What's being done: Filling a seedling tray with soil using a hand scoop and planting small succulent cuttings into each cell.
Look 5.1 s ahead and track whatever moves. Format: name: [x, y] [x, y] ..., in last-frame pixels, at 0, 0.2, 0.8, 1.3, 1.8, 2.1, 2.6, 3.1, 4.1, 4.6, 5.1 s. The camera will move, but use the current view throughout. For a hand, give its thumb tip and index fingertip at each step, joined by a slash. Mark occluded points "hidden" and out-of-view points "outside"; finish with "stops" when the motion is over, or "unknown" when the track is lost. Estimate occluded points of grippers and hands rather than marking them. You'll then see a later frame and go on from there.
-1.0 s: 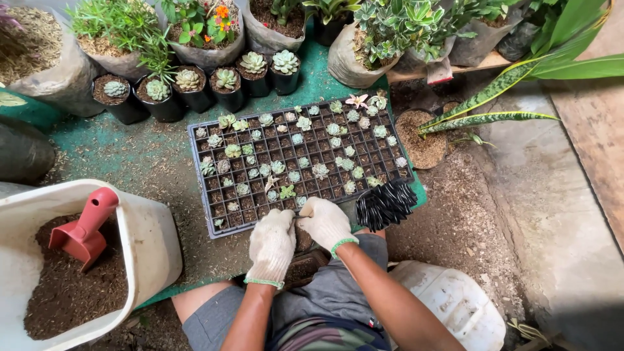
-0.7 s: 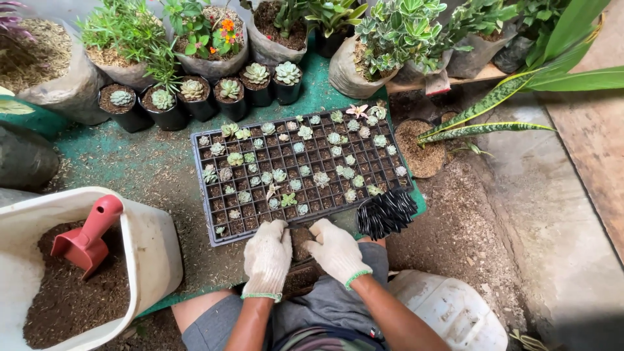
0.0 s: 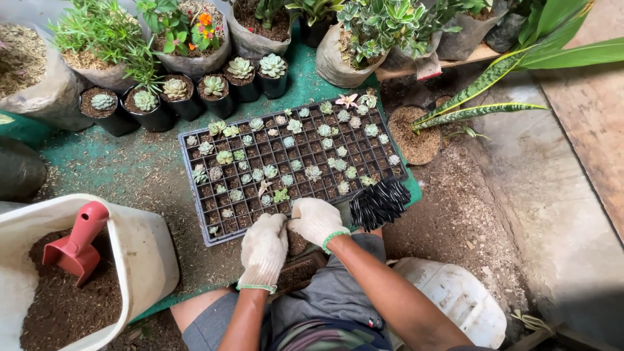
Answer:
left hand: [281, 225]/[287, 224] [278, 226]/[281, 221] [283, 225]/[286, 222] [290, 239]/[272, 224] [288, 243]/[273, 224] [287, 226]/[287, 216] [287, 213]/[290, 209] [280, 231]/[281, 231] [282, 226]/[280, 228] [281, 224]/[283, 225] [279, 232]/[276, 218]
right hand: [291, 224]/[295, 218] [305, 237]/[308, 221] [292, 227]/[299, 215] [302, 236]/[310, 221] [304, 234]/[309, 226] [299, 225]/[296, 219] [299, 220]/[299, 219] [305, 235]/[303, 222] [307, 237]/[306, 219] [291, 224]/[297, 221] [307, 228]/[307, 217]

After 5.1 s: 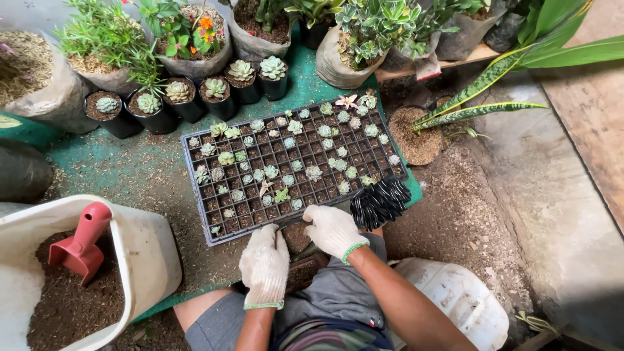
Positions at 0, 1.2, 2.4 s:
right hand: [308, 230]/[308, 219] [287, 229]/[292, 224] [296, 231]/[305, 231]

